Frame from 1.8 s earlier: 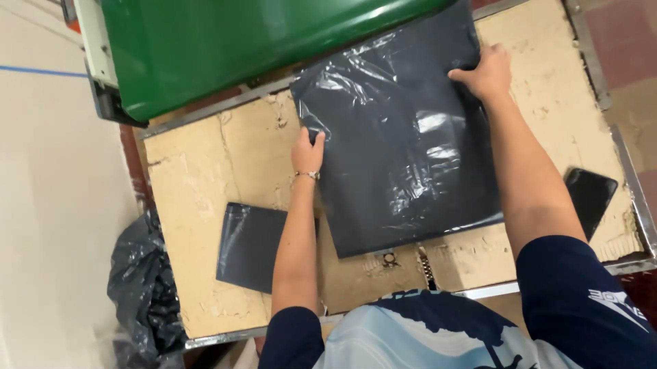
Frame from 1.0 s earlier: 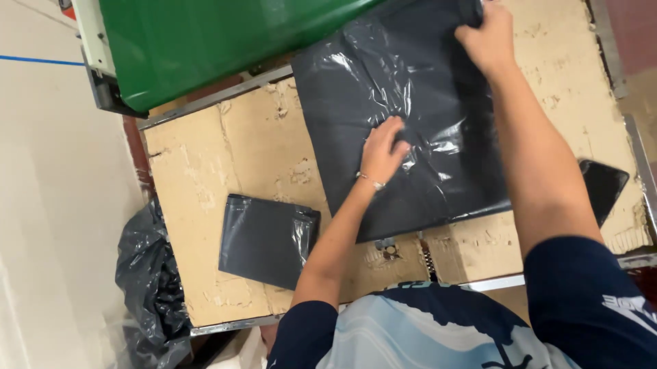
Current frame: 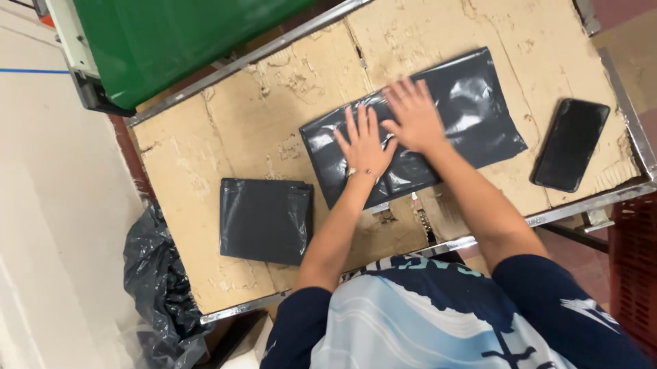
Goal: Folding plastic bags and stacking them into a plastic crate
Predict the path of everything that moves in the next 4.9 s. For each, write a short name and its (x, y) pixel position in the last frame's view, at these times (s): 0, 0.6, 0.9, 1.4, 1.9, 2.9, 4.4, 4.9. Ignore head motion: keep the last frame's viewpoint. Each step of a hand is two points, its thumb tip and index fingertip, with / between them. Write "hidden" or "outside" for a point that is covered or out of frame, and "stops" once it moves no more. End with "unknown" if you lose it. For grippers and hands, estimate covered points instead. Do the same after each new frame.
black plastic bag: (416, 131) (428, 137) (453, 127) (471, 123) (338, 190) (247, 217) outside outside
left hand: (392, 143)/(372, 113) (419, 209)/(410, 205) (398, 102)/(400, 106) (431, 108)/(414, 96) (291, 217)/(268, 212) (242, 214)/(206, 209) outside outside
right hand: (380, 122)/(385, 90) (414, 213)/(409, 194) (480, 175)/(473, 177) (499, 159)/(496, 158) (377, 184)/(385, 184) (278, 280)/(259, 252) outside outside

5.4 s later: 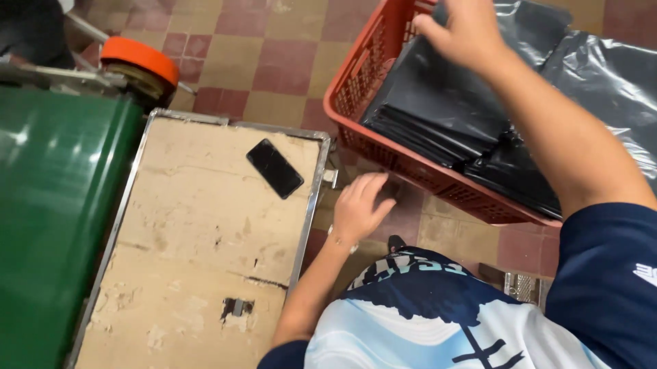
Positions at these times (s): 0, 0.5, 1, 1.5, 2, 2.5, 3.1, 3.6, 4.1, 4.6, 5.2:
black plastic bag: hidden hidden hidden hidden hidden hidden (90, 181) (191, 182) stops
left hand: (392, 199)/(386, 177) (254, 353)/(271, 363) outside outside outside (103, 354)/(107, 353) outside outside outside outside outside
right hand: (420, 18)/(432, 4) (240, 283)/(241, 273) (238, 283)/(228, 266) (240, 285)/(232, 267) (213, 258)/(214, 250) (149, 245)/(150, 242) (108, 216)/(119, 223) (191, 302)/(198, 329) (213, 347)/(184, 331) (235, 356)/outside (97, 323)/(99, 318)

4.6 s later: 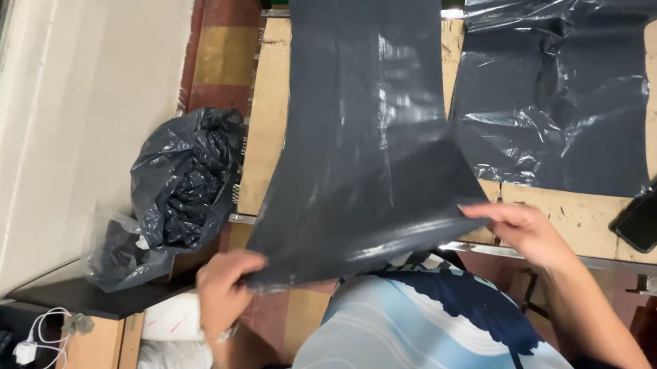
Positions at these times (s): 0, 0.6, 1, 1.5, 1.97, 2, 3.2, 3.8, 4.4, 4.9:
black plastic bag: (364, 144) (351, 97) (362, 105) (360, 105) (367, 116) (365, 121) (364, 137) (392, 157) (337, 159) (334, 153)
black plastic bag: (554, 92) (554, 92) (554, 92) (554, 92) (554, 92) (554, 92) (554, 92) (554, 92) (526, 74) (519, 78)
left hand: (252, 266)/(265, 266) (232, 66)/(247, 73) (289, 105)/(283, 108) (311, 92)/(303, 88) (277, 85)/(314, 87) (272, 88)/(311, 88) (316, 185)/(317, 179) (333, 131)/(338, 143) (378, 149)/(372, 131) (494, 185)/(501, 144)
right hand: (496, 228)/(469, 213) (435, 33)/(440, 33) (416, 43)/(424, 43) (398, 24)/(420, 16) (415, 54)/(420, 42) (421, 66)/(427, 58) (400, 182)/(390, 152) (413, 183)/(406, 184) (581, 150)/(607, 144) (601, 145)/(635, 147)

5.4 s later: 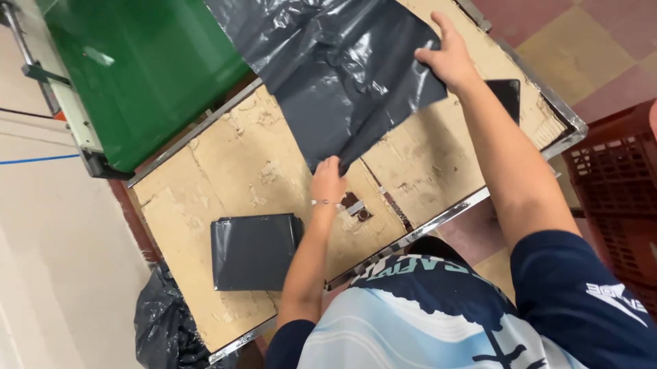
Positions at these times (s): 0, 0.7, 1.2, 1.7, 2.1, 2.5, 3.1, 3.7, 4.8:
black plastic bag: (334, 67) (369, 152) (347, 118) (343, 112) (345, 114) (362, 137) (360, 142) (404, 136) (277, 228)
left hand: (338, 176)/(338, 167) (256, 203)/(252, 182) (278, 139)/(272, 146) (372, 122)/(358, 97) (351, 104)/(349, 92) (311, 133)/(304, 126) (338, 210)/(330, 199) (342, 117)/(359, 141) (213, 243)/(201, 244)
right hand: (417, 52)/(433, 13) (481, 79)/(483, 67) (355, 27)/(363, 20) (343, 28)/(363, 1) (350, 19)/(352, 7) (395, 75)/(391, 80) (393, 184)/(368, 156) (421, 166)/(417, 173) (287, 243)/(290, 236)

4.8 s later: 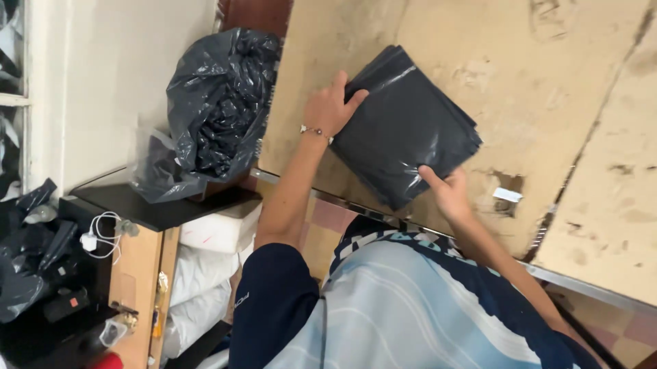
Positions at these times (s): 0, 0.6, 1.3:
black plastic bag: (403, 126) (392, 166) outside
left hand: (369, 94)/(349, 79) (381, 126)/(376, 107) outside
right hand: (425, 166)/(430, 159) (427, 192)/(480, 161) outside

